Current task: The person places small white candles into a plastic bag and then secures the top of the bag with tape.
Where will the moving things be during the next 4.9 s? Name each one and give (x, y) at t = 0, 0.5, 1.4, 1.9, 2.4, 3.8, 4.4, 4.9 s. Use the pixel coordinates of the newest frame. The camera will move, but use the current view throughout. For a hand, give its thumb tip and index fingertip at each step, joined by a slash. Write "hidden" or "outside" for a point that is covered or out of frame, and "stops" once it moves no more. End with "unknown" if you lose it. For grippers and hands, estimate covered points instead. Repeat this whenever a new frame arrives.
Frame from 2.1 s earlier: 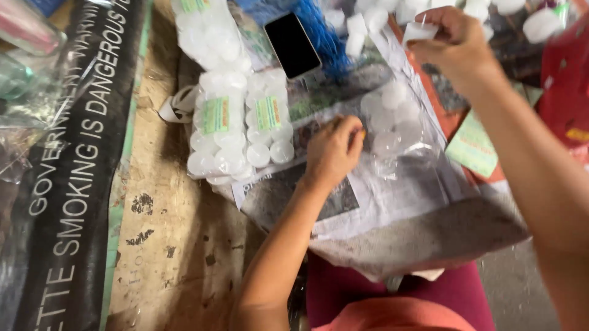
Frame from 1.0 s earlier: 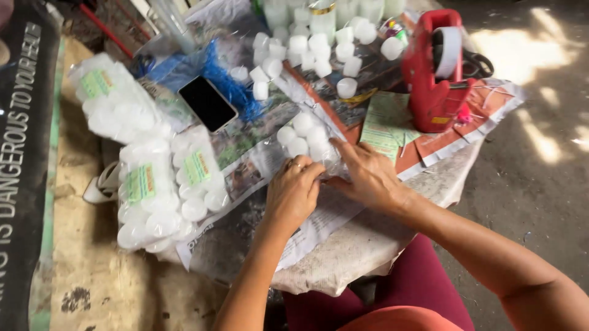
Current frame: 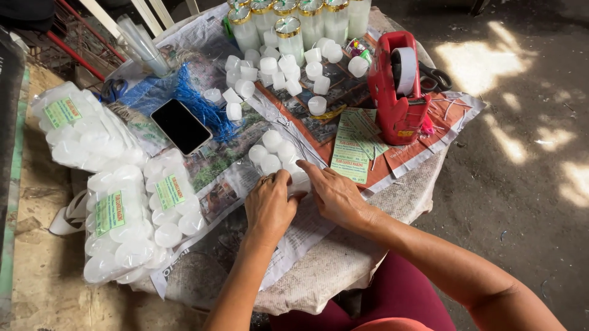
clear plastic bag of candles: (281, 163) (278, 159) (275, 165) (275, 165) (271, 164) (269, 160) (271, 168) (271, 168)
small white candle: hidden hidden hidden (297, 59) (311, 111) (285, 195) (294, 179) (294, 179)
left hand: (300, 196)/(287, 186) (296, 195)/(287, 185) (243, 169)/(239, 164) (242, 169)/(237, 163) (276, 197)/(263, 183) (287, 209)/(274, 194) (247, 171)/(245, 170) (238, 168)/(236, 163)
right hand: (314, 188)/(301, 163) (312, 195)/(298, 165) (297, 73)/(307, 60) (292, 66)/(300, 55) (329, 146)/(307, 118) (289, 202)/(295, 191) (258, 88)/(253, 89) unknown

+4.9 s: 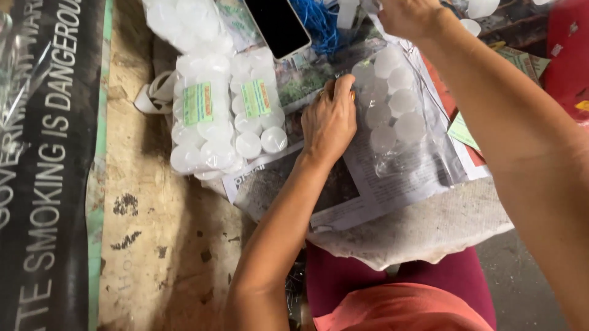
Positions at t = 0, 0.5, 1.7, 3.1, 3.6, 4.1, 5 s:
clear plastic bag of candles: (391, 106) (391, 106) (403, 106) (425, 107) (411, 108) (398, 107) (395, 117)
small white candle: hidden hidden (446, 155) (446, 142) stops
small white candle: hidden hidden hidden outside (483, 69) (412, 169) (421, 164)
left hand: (349, 95)/(349, 87) (356, 103)/(364, 94) (411, 147)/(411, 148) (444, 171)/(427, 130) (407, 131)/(396, 124) (391, 157)/(389, 156) (396, 169)/(399, 153)

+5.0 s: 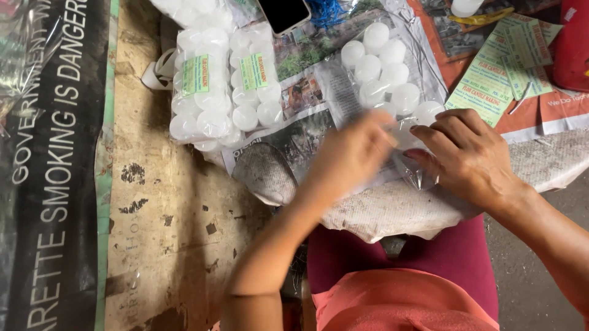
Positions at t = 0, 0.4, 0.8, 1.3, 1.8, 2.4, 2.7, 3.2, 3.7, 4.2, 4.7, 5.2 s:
clear plastic bag of candles: (388, 87) (397, 91) (391, 105) (386, 119) (398, 117) (403, 118) (376, 120) (371, 117) (368, 114) (392, 106) (383, 112) (378, 115)
small white candle: (410, 133) (429, 115) stops
left hand: (388, 141)/(391, 125) (327, 62)/(331, 62) (317, 107)/(317, 102) (309, 157)/(308, 154) (385, 146)/(382, 74) (426, 150)/(435, 75) (438, 138)/(460, 66) (453, 131)/(457, 72) (451, 125)/(452, 75) (340, 145)/(366, 109) (318, 145)/(319, 147) (333, 144)/(335, 147)
right hand: (409, 152)/(420, 130) (420, 208)/(442, 187) (486, 168)/(481, 161) (512, 131)/(513, 121) (483, 147)/(478, 132) (478, 152)/(476, 139) (479, 150)/(483, 144) (472, 90)/(464, 67) (509, 70)/(512, 48) (499, 125)/(507, 80) (511, 121)/(506, 93) (462, 121)/(463, 131)

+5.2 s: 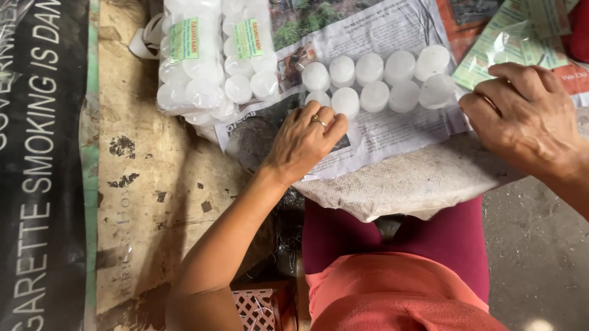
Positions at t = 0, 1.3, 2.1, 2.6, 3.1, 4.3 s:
clear plastic bag of candles: (382, 83) (385, 77) (380, 77) (379, 72) (380, 70) (385, 62)
left hand: (333, 115)/(335, 118) (340, 107)/(344, 113) (339, 104)/(340, 114) (346, 106)/(351, 105) (357, 107)/(363, 107) (391, 81)/(397, 96)
right hand: (472, 90)/(472, 101) (472, 81)/(468, 94) (455, 88)/(448, 102) (443, 84)/(439, 93) (444, 87)/(432, 95) (583, 49)/(570, 53)

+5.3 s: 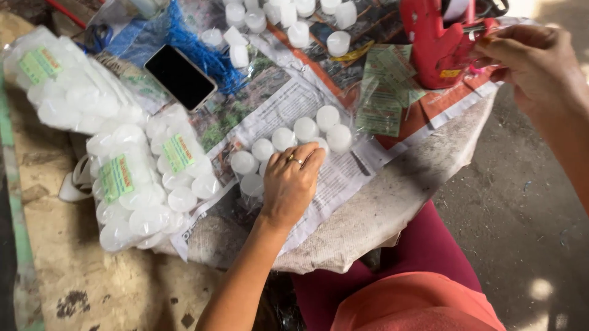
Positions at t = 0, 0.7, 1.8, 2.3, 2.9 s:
piece of clear tape: (477, 35) (365, 154) (320, 139) (315, 134) (310, 133)
left hand: (312, 154)/(322, 152) (308, 153)/(318, 154) (308, 149)/(313, 137) (301, 152)/(310, 129) (290, 148)/(300, 131)
right hand: (480, 44)/(481, 43) (372, 153)/(372, 146) (326, 145)/(321, 125) (316, 139)/(317, 124) (320, 132)/(317, 121)

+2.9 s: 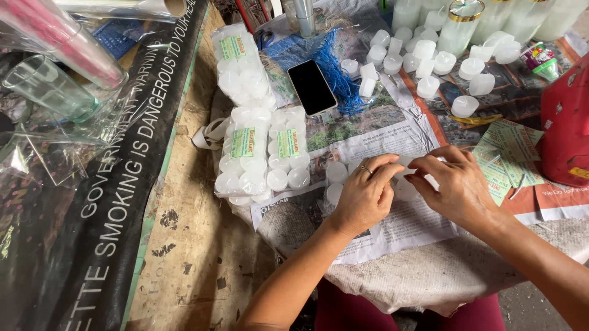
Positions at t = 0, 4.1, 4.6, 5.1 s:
clear plastic bag of candles: (391, 179) (400, 174) stops
left hand: (383, 178)/(400, 167) (361, 164)/(375, 153) (361, 163)/(375, 152) (367, 161)/(382, 151)

